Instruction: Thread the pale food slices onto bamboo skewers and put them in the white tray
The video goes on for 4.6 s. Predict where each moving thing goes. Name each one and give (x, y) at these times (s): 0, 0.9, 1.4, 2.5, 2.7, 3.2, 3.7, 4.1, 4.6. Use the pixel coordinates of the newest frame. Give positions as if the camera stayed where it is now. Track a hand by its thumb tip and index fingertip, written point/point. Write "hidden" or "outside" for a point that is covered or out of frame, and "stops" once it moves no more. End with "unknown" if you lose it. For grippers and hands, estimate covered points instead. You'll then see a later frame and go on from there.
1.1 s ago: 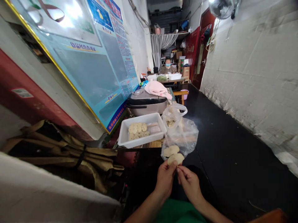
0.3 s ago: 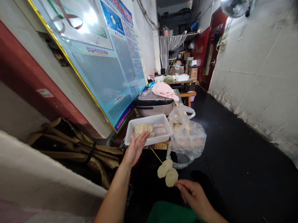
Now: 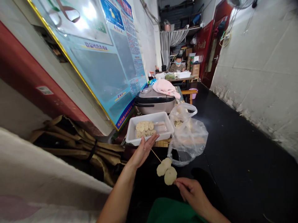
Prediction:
bamboo skewer with pale slices: (167, 170) (174, 167) (176, 164) (173, 162) (173, 162) (174, 163) (183, 161) (212, 145) (225, 99)
left hand: (143, 136)/(158, 134) (157, 148)/(164, 151) (172, 159)/(177, 157) (174, 158)/(173, 154) (174, 159)/(173, 155) (173, 156)/(173, 153) (191, 169)/(192, 168) (221, 151)/(223, 154) (238, 99)/(236, 103)
right hand: (176, 182)/(173, 191) (182, 181)/(177, 181) (181, 178)/(176, 177) (180, 177)/(176, 176) (181, 177)/(176, 176) (182, 177)/(177, 176) (190, 179)/(184, 179) (215, 162)/(209, 160) (234, 109)/(224, 112)

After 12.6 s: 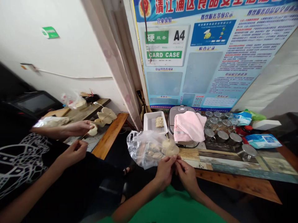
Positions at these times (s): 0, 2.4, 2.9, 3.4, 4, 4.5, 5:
bamboo skewer with pale slices: (170, 149) hidden hidden (187, 161) (164, 170) (175, 169) (179, 166)
pale food slice: hidden hidden hidden hidden (146, 149) (159, 146) (164, 143)

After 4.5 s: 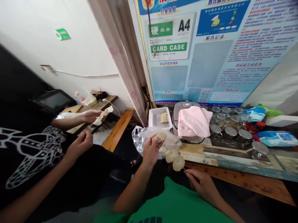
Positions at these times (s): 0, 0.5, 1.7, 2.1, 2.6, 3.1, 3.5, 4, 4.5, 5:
bamboo skewer with pale slices: (176, 160) (180, 157) (187, 159) (187, 158) (188, 158) (191, 159) (194, 160) (197, 156) (197, 154) (194, 150)
pale food slice: (161, 137) (166, 134) (174, 137) (176, 136) (181, 136) (183, 137) (185, 139) (189, 138) (186, 138) (185, 135)
left hand: (158, 137)/(157, 135) (165, 135)/(164, 130) (174, 136)/(173, 135) (175, 136)/(174, 135) (179, 136)/(179, 136) (182, 138)/(181, 136) (186, 140)/(185, 138) (186, 139)/(192, 141) (200, 153)/(199, 152) (196, 152)/(199, 151)
right hand: (187, 173)/(184, 179) (191, 170)/(187, 175) (198, 175)/(194, 180) (199, 174)/(193, 175) (200, 175)/(193, 173) (204, 176)/(196, 174) (207, 177)/(199, 176) (209, 174)/(200, 170) (204, 173)/(197, 171) (203, 169)/(196, 167)

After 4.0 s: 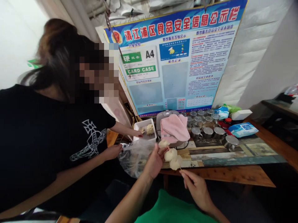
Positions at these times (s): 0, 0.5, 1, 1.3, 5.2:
left hand: (160, 145)/(167, 146) (173, 155)/(174, 154) (170, 155)/(173, 154) (181, 165)/(183, 165) unknown

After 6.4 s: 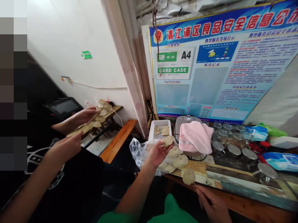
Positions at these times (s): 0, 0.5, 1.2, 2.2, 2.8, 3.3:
bamboo skewer with pale slices: (182, 163) (183, 162) (186, 160) (189, 161) stops
pale food slice: (174, 151) (176, 151) (179, 150) (183, 153) stops
pale food slice: (168, 140) (172, 141) (177, 141) (182, 145) stops
left hand: (164, 142)/(166, 140) (169, 141)/(169, 140) (175, 140)/(174, 140) (182, 144)/(180, 145) (184, 146)/(182, 146) (182, 144)/(182, 145)
right hand: (197, 190)/(192, 186) (198, 189)/(193, 185) (200, 188)/(195, 184) (202, 188)/(196, 182) (204, 190)/(198, 184) (205, 190)/(200, 184)

